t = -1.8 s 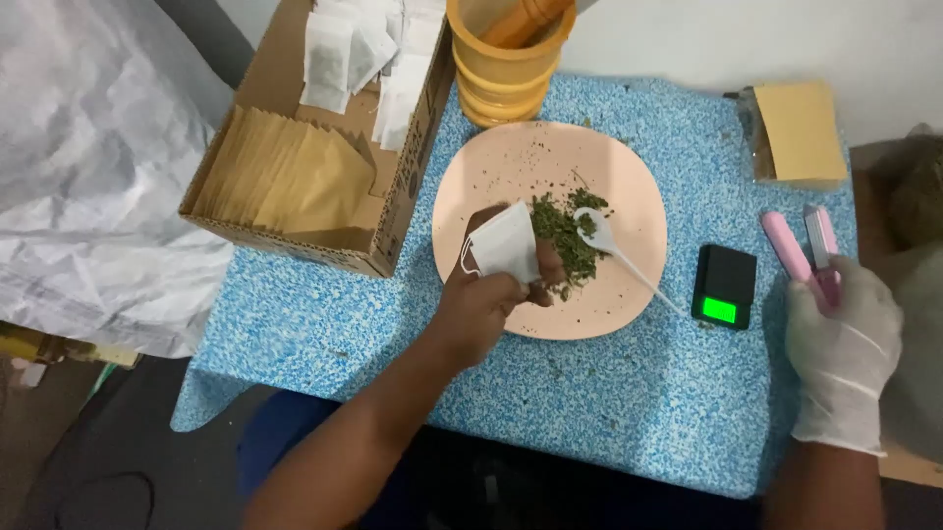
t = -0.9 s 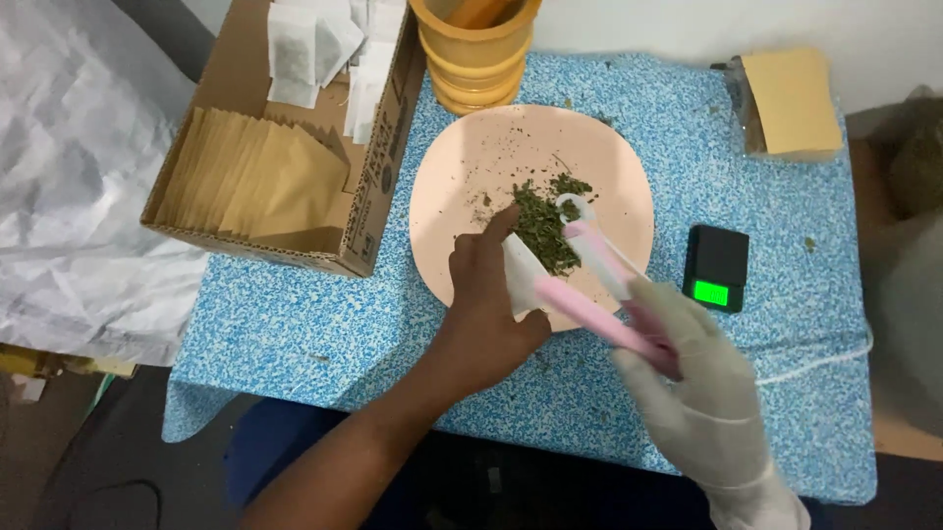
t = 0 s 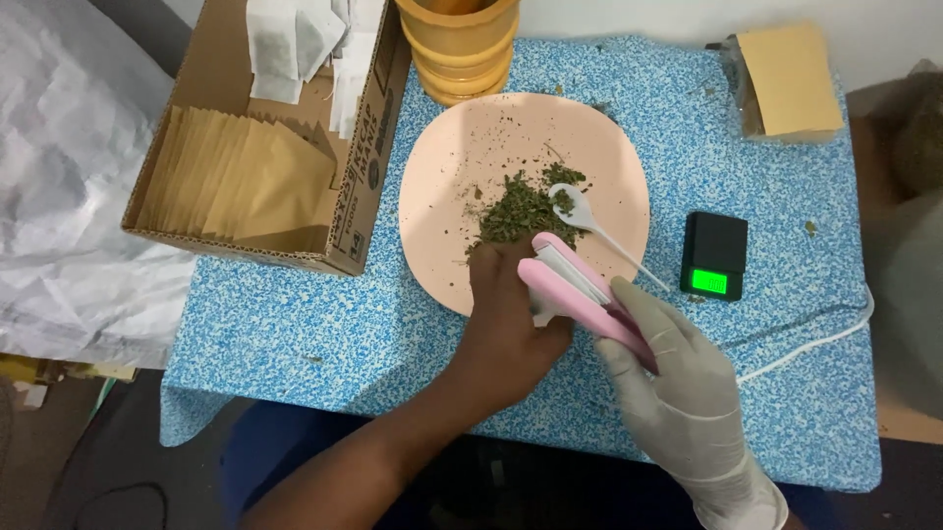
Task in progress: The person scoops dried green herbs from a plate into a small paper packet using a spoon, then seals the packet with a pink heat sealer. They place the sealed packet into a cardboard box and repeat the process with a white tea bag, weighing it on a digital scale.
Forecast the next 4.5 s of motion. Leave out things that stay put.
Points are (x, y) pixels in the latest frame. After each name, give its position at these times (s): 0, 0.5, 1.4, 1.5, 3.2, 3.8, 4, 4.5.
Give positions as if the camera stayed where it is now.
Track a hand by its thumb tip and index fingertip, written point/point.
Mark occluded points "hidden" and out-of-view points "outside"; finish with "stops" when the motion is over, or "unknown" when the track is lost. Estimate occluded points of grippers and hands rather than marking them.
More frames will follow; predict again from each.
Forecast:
white tea bag: (545, 300) (544, 304) (546, 304) (546, 304) (549, 273) (556, 279) (557, 288) (556, 289)
pink heat sealer: (586, 299) (585, 297) (586, 297) (586, 297) (603, 284) stops
left hand: (565, 323)/(561, 252) (567, 323)/(555, 257) (569, 324)/(559, 280) (572, 324)/(558, 280) (506, 262)/(500, 273) (543, 265)/(551, 226) (547, 264)/(564, 242) (547, 263)/(561, 242)
right hand: (605, 342)/(620, 282) (605, 339)/(620, 285) (606, 335)/(618, 290) (605, 334)/(618, 291) (621, 320)/(638, 278) stops

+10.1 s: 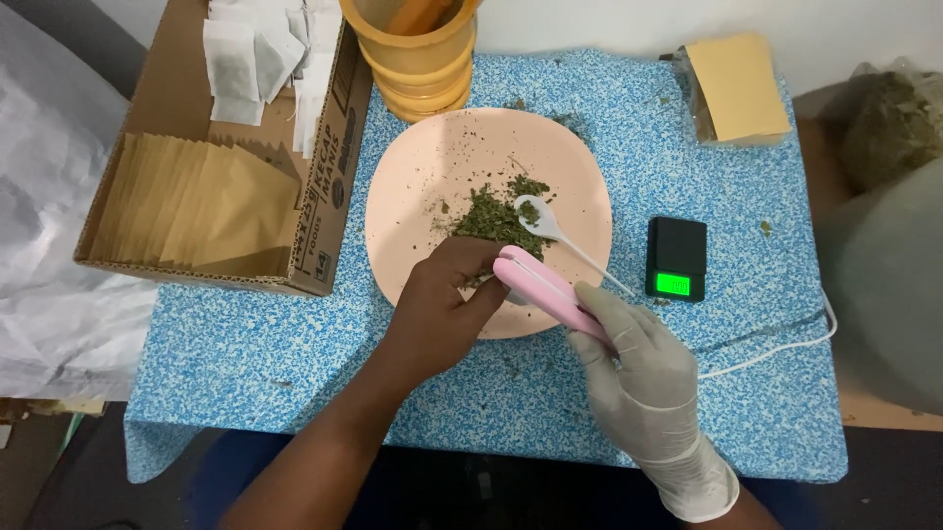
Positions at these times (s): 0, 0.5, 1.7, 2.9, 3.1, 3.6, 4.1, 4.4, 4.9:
white tea bag: (517, 299) (519, 300) (516, 300) (516, 301) (516, 301) (473, 290) (411, 314) (412, 314) (421, 328)
pink heat sealer: (556, 297) (557, 296) (554, 296) (554, 297) (554, 297) (739, 207) (750, 226) (759, 244) (759, 244)
left hand: (505, 277)/(520, 253) (505, 276)/(519, 253) (506, 277)/(521, 258) (505, 281)/(520, 258) (504, 281)/(520, 260) (448, 278)/(452, 273) (388, 307)/(382, 322) (388, 303)/(375, 312) (398, 292)/(365, 255)
right hand: (575, 332)/(585, 289) (575, 332)/(586, 288) (575, 332)/(586, 288) (573, 332)/(585, 289) (574, 333)/(585, 290) (730, 240)/(746, 253) (753, 250)/(759, 246) (799, 209)/(798, 222) (755, 107)/(794, 110)

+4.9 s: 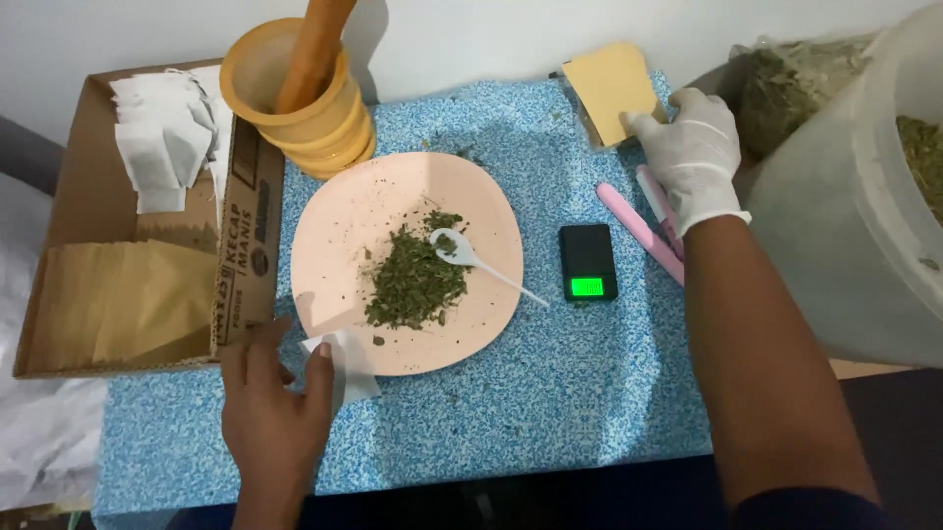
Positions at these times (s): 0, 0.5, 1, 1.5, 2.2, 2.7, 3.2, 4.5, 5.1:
brown paper packet: (613, 91) (624, 84) (426, 251) (315, 337) (305, 311) (308, 285) (297, 288) (314, 297) (308, 324)
left hand: (322, 350)/(287, 320) (310, 344)/(290, 315) (321, 301)/(303, 271) (293, 323)/(295, 301) (328, 328)/(303, 277) (327, 337)/(326, 302) (321, 336)/(328, 313) (330, 344)/(322, 303) (243, 325)/(196, 253)
right hand: (629, 112)/(668, 106) (664, 111)/(677, 110) (511, 219)/(501, 207) (394, 321)/(380, 265) (368, 319)/(361, 307) (362, 331)/(361, 315) (362, 313)/(346, 334) (383, 292)/(402, 318) (388, 335)/(382, 331)

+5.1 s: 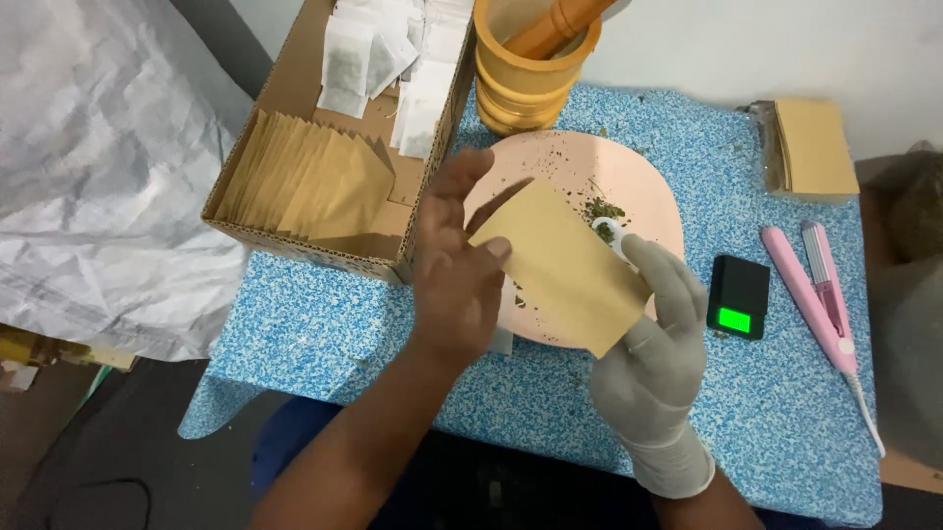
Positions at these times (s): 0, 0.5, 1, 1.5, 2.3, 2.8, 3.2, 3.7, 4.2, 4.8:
brown paper packet: (561, 266) (524, 288) (507, 279) (526, 293) (545, 302) (555, 313) (569, 329) (569, 332) (489, 268) (495, 261)
left hand: (502, 246)/(468, 163) (532, 276)/(497, 172) (500, 242)/(488, 179) (522, 255)/(519, 192) (515, 236)/(534, 191) (531, 247)/(547, 240) (550, 404)/(592, 255) (533, 373)/(580, 277) (474, 323)/(494, 205) (483, 313)/(497, 195)
right hand: (596, 303)/(600, 297) (560, 321)/(557, 289) (557, 336)/(560, 333) (555, 358)/(565, 327) (544, 343)/(549, 322) (544, 351)/(578, 306) (594, 351)/(557, 340) (618, 330)/(596, 350) (573, 282)/(558, 251) (527, 287)/(531, 293)

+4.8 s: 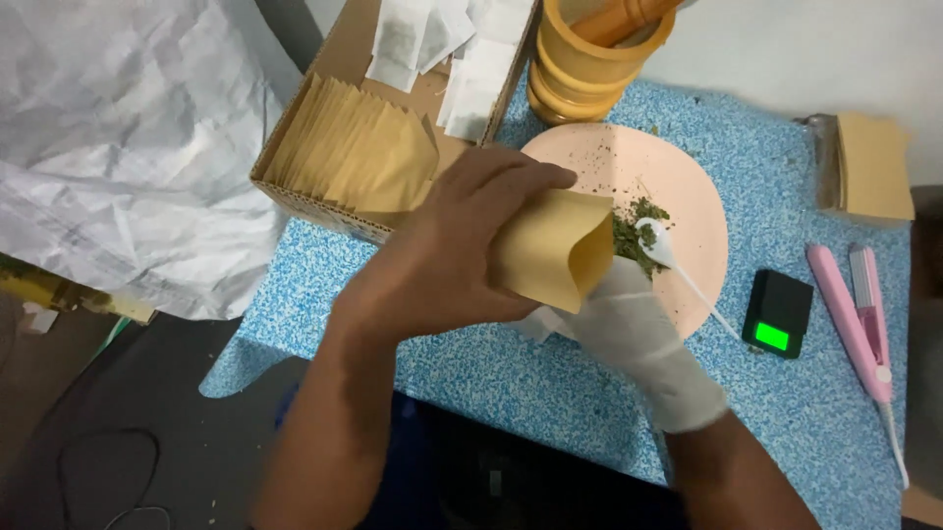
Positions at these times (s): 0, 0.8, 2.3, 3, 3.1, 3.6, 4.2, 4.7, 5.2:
white tea bag: (542, 322) (725, 273) (685, 279) (673, 283) (672, 280) (670, 290) (681, 294) hidden hidden
brown paper packet: (554, 247) (618, 257) (624, 270) (623, 272) (625, 273) (631, 282) (636, 294) (638, 332) (641, 343)
left hand: (533, 300)/(567, 180) (599, 282)/(616, 209) (617, 293)/(622, 214) (608, 298)/(624, 215) (608, 301)/(625, 218) (609, 307)/(633, 225) (616, 333)/(649, 240) (606, 373)/(667, 284) (602, 375)/(680, 296)
right hand: (570, 278)/(572, 285) (770, 266)/(774, 262) (685, 275)/(703, 272) (677, 288)/(691, 277) (672, 290)/(687, 280) (660, 303)/(680, 281) (689, 299)/(686, 295) (663, 327)/(689, 347) (679, 331)/(667, 316)

